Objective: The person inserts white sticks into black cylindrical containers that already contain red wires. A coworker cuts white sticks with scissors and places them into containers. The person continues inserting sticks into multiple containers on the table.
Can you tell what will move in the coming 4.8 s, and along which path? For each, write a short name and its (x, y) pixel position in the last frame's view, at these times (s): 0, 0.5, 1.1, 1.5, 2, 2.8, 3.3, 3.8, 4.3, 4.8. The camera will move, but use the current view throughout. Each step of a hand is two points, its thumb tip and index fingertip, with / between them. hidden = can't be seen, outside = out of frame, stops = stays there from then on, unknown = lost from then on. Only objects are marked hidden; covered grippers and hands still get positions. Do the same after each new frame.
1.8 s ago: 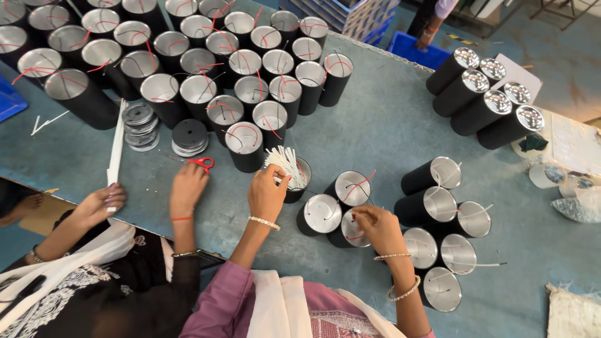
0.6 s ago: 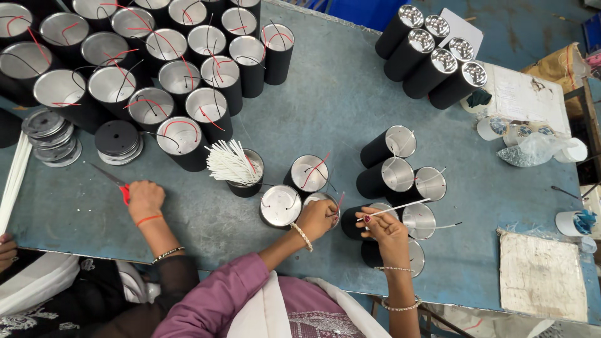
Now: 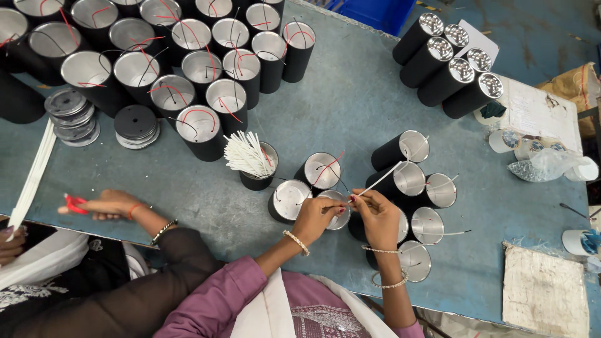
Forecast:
thin white stick: (377, 181) (377, 192) (376, 206) (376, 205) (373, 216) (372, 213) (381, 206) hidden hidden hidden
left hand: (341, 209)/(345, 202) (344, 210)/(346, 203) (347, 210)/(347, 205) (348, 210)/(348, 205) (340, 205)/(345, 197) (336, 204)/(342, 201) (344, 205)/(343, 206) (327, 208)/(328, 207) (327, 219)/(327, 213) (334, 210)/(331, 209)
right hand: (357, 198)/(354, 192) (352, 206)/(353, 200) (355, 209)/(355, 204) (354, 209)/(355, 204) (352, 208)/(349, 203) (354, 210)/(351, 205) (361, 205)/(359, 200) (331, 202)/(330, 199) (340, 180)/(336, 181) (250, 158)/(252, 152)

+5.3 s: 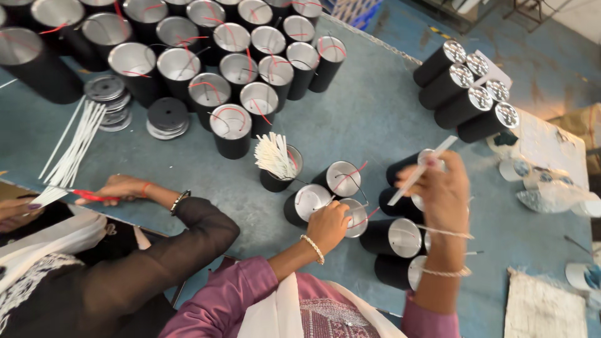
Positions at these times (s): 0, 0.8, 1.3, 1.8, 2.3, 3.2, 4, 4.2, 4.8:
black cylinder with wires: (350, 218) (350, 218) (350, 218) (350, 218) (350, 218) (350, 218) (349, 219) (360, 216) (380, 172)
black cylinder with wires: (308, 205) (308, 205) (308, 205) (308, 205) (308, 205) (308, 205) (307, 213) (319, 228) (373, 207)
thin white stick: (423, 171) (407, 205) (401, 204) (401, 203) (390, 209) (355, 216) hidden hidden hidden
left hand: (350, 219)/(346, 211) (359, 221)/(359, 219) (355, 221)/(357, 217) (359, 221)/(360, 218) (360, 226)/(359, 222) (330, 244)/(332, 241) (302, 225)/(288, 207) (300, 230)/(296, 217) (329, 207)/(326, 198)
right hand: (432, 162)/(426, 158) (399, 203)/(400, 205) (394, 200)/(397, 204) (396, 200)/(398, 204) (381, 213)/(377, 212) (340, 233)/(340, 232) (321, 218)/(331, 225) (335, 222)/(343, 228) (386, 185)/(383, 184)

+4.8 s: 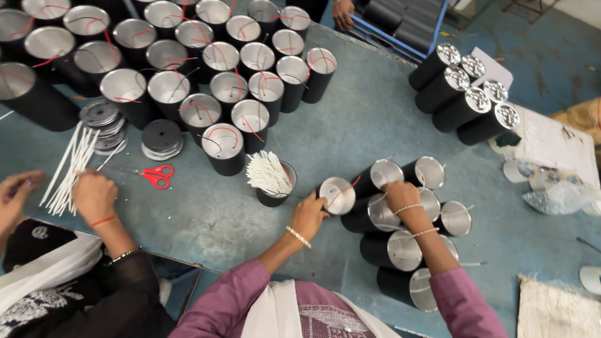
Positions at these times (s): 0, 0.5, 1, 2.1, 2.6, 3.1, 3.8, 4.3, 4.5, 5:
black cylinder with wires: (333, 196) (308, 239) stops
thin white stick: hidden hidden hidden (365, 214) (355, 210) (349, 219) (348, 230) (343, 229) (342, 232) (331, 234)
thin white stick: hidden hidden hidden (359, 217) (366, 216) (360, 223) (358, 231) (353, 227) (351, 229) (344, 233)
left hand: (329, 215)/(325, 206) (296, 260)/(296, 253) (303, 257)/(304, 241) (319, 241)/(322, 236) (323, 238)/(323, 236) (324, 236)/(325, 233) (328, 237)/(327, 234) (322, 238)/(322, 238) (321, 237)/(320, 238) (317, 244)/(315, 242)
right hand: (385, 190)/(383, 190) (291, 191)/(289, 186) (277, 181)/(280, 178) (362, 212)/(362, 214) (353, 214)/(354, 208) (344, 223)/(348, 219) (343, 231)/(341, 226) (339, 230)/(339, 224) (337, 234)/(340, 231) (333, 235)/(330, 233)

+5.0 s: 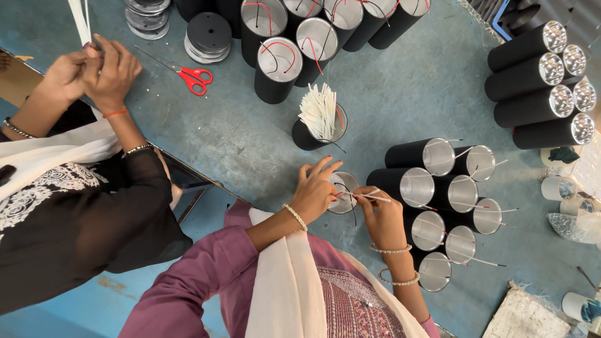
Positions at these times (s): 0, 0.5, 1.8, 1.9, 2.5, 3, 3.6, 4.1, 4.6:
thin white stick: (362, 195) (359, 186) (340, 199) stops
thin white stick: (372, 197) (362, 182) (397, 181) (411, 185) (414, 190) (402, 191) (402, 191) (410, 195) (408, 194)
left hand: (335, 199)/(333, 197) (335, 198)/(334, 200) (338, 180)/(346, 177) (345, 191)/(354, 189) (352, 179)/(355, 178) (353, 178)/(356, 176) (357, 179)/(358, 178) stops
right hand: (359, 196)/(357, 193) (349, 195)/(352, 194) (391, 182)/(386, 180) (407, 184)/(405, 179) (398, 187)/(400, 185) (377, 185)/(382, 183) stops

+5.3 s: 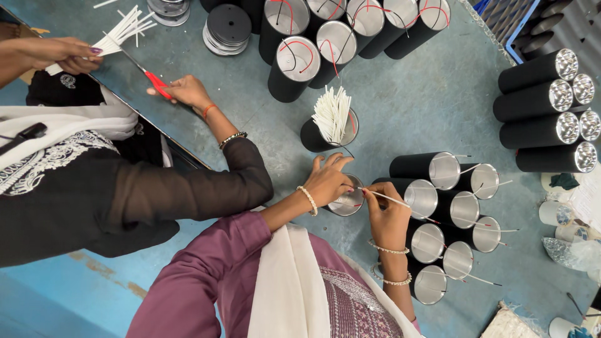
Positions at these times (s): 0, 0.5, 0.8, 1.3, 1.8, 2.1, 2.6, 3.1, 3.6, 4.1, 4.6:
black cylinder with wires: (343, 195) (343, 195) (343, 195) (343, 195) (343, 195) (343, 195) (330, 187) (499, 279) (475, 272) (492, 270) (492, 270)
thin white stick: hidden hidden hidden hidden hidden hidden hidden (496, 330) (455, 269) hidden hidden
thin white stick: (387, 198) (372, 191) (344, 203) hidden hidden hidden hidden (518, 318) (480, 281) hidden hidden
left hand: (351, 192)/(350, 190) (347, 192)/(347, 189) (340, 187)/(349, 181) (331, 179)/(332, 177) (315, 174)/(321, 171) (308, 172)/(316, 165) (328, 228)/(370, 204) (474, 337)/outside (500, 332)/(540, 337) (300, 147)/(304, 128) (292, 155)/(295, 140)
right hand: (365, 190)/(369, 191) (355, 190)/(360, 190) (346, 187)/(347, 181) (341, 189)/(340, 187) (320, 184)/(324, 174) (304, 178)/(308, 173) (322, 183)/(335, 173) (487, 308)/(472, 303) (466, 282)/(458, 279) (503, 273)/(510, 277) (313, 127)/(322, 122)

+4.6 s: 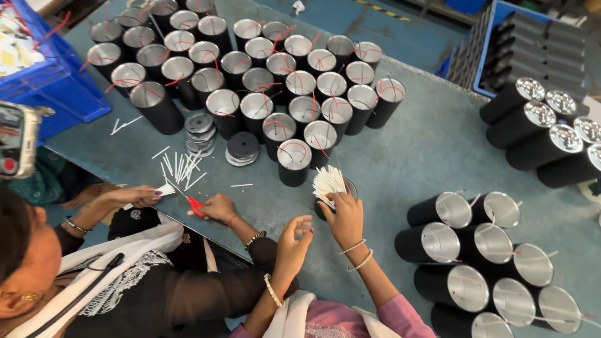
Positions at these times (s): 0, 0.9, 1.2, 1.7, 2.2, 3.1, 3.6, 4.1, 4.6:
small bunch of white sticks: hidden (325, 223) (296, 220) (319, 242) (342, 260) (336, 251) stops
left hand: (310, 232)/(309, 218) (327, 232)/(327, 219) (301, 235)/(313, 237) (320, 256)/(329, 260) (280, 206)/(283, 192) (323, 250)/(332, 246) (338, 252)/(347, 248) (332, 250)/(341, 246) (338, 253)/(346, 248)
right hand: (320, 203)/(327, 197) (336, 213)/(330, 207) (340, 214)/(332, 213) (321, 255)/(309, 255) (334, 248)/(328, 254) (332, 254)/(332, 257) stops

